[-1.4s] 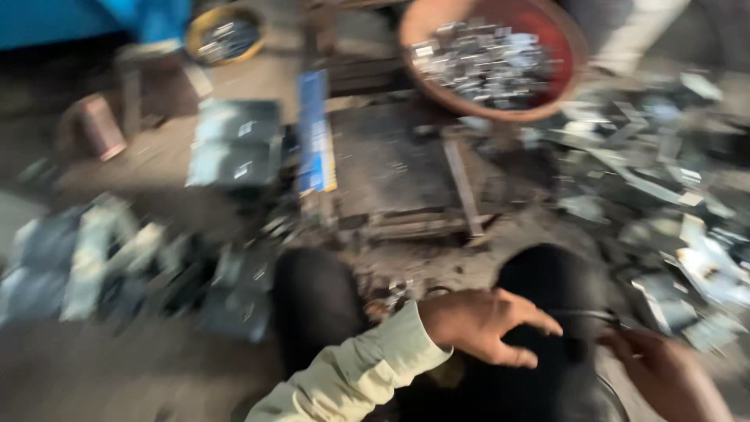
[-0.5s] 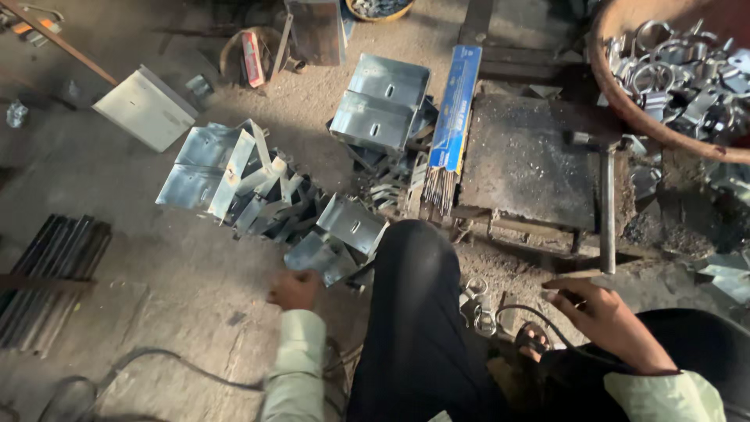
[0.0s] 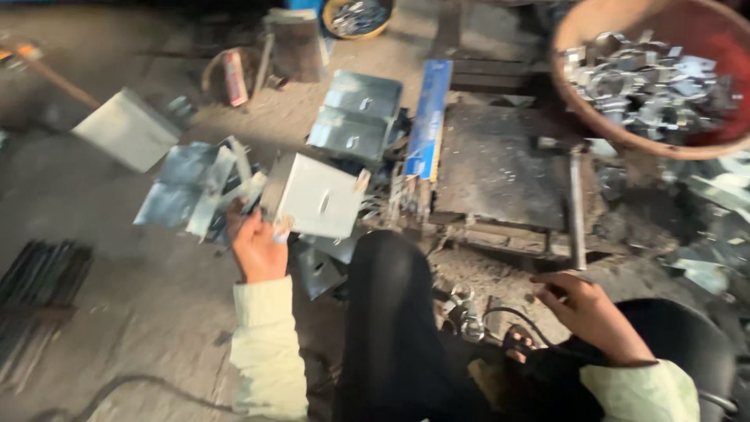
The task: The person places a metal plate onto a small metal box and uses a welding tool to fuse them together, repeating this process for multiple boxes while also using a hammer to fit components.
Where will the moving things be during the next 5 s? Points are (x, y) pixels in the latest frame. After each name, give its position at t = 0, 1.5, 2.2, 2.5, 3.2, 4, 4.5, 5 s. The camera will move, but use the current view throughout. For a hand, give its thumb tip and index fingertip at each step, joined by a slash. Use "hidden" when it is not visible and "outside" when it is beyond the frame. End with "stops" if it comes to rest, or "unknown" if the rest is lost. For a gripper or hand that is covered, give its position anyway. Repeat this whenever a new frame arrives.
slotted galvanized metal box with tabs: (319, 199) (517, 205) (505, 194) (529, 197) (517, 213) (534, 229) (504, 167) (497, 162)
steel ring clamp with flat tab: hidden hidden (630, 160) (506, 225) (506, 211) (505, 194) (504, 186) (491, 174)
metal-handled hammer: (575, 197) (575, 197) (575, 197) (575, 197) (575, 197) (564, 218) (585, 243) (526, 217)
left hand: (258, 217)/(243, 201) (522, 285)/(520, 285) (527, 257)/(523, 246) (493, 217)/(492, 216) (486, 222)/(492, 203) (532, 261)/(502, 248) (508, 112)/(485, 125) (506, 110)/(487, 127)
right hand: (537, 293)/(536, 278) (637, 129)/(645, 117) (639, 165)/(637, 175) (512, 208)/(512, 203) (514, 219)/(514, 212) (552, 275)/(569, 270) (544, 291)/(556, 275) (524, 253)/(540, 218)

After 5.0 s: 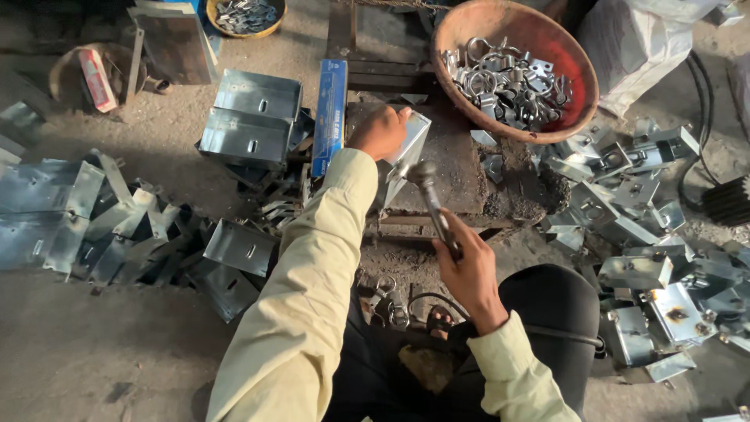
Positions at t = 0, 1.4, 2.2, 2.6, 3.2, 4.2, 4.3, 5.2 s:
slotted galvanized metal box with tabs: (402, 157) (407, 162) (416, 166) (416, 170) (417, 167) stops
steel ring clamp with flat tab: (402, 170) (409, 150) (421, 161) (420, 163) (420, 158) stops
metal-handled hammer: (434, 206) (482, 173) stops
red and black welding electrode holder with cable: hidden hidden (541, 221) (477, 220) (468, 214) stops
left hand: (407, 108)/(393, 126) (410, 153)/(406, 136) (421, 155)/(418, 147) (415, 156)/(414, 152) stops
right hand: (437, 240)/(446, 206) (616, 338)/(566, 344) (547, 222)/(537, 216) (455, 230)/(485, 214) (442, 233)/(480, 213) (439, 234)/(474, 211) stops

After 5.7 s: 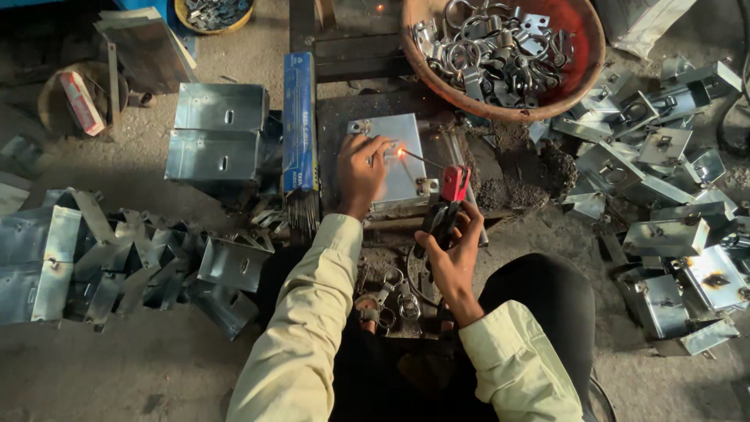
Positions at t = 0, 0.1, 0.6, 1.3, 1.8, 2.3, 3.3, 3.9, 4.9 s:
slotted galvanized metal box with tabs: (390, 161) (390, 161) (391, 160) (391, 163) (401, 145) (386, 133) (439, 214) (447, 201) (456, 202)
steel ring clamp with flat tab: (393, 151) (393, 151) (394, 152) (396, 152) (405, 136) (415, 153) (444, 206) (454, 191) (463, 193)
red and black welding electrode holder with cable: (446, 207) (445, 208) (440, 207) (614, 237) hidden hidden hidden hidden hidden
left hand: (383, 146)/(385, 139) (382, 147)/(386, 139) (379, 145)/(385, 139) (384, 146)/(385, 140) (436, 195)/(369, 180) (378, 178)/(365, 160) (372, 256)/(437, 269) (373, 248)/(440, 252) (392, 233)/(458, 250)
right hand: (420, 236)/(460, 202) (420, 236)/(460, 202) (416, 236)/(457, 201) (654, 234)/(613, 207) (585, 335)/(582, 323) (644, 348)/(649, 330) (457, 212)/(442, 169) (474, 195)/(465, 138) (489, 187)/(497, 160)

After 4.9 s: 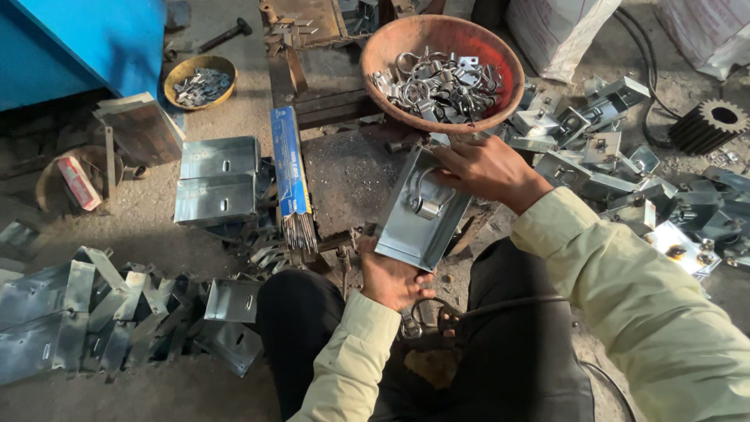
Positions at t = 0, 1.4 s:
slotted galvanized metal box with tabs: (423, 207) (372, 192)
steel ring clamp with flat tab: (428, 199) (373, 183)
left hand: (372, 232)/(428, 238) (327, 227)/(330, 215)
right hand: (440, 178)/(440, 156) (620, 209)/(588, 197)

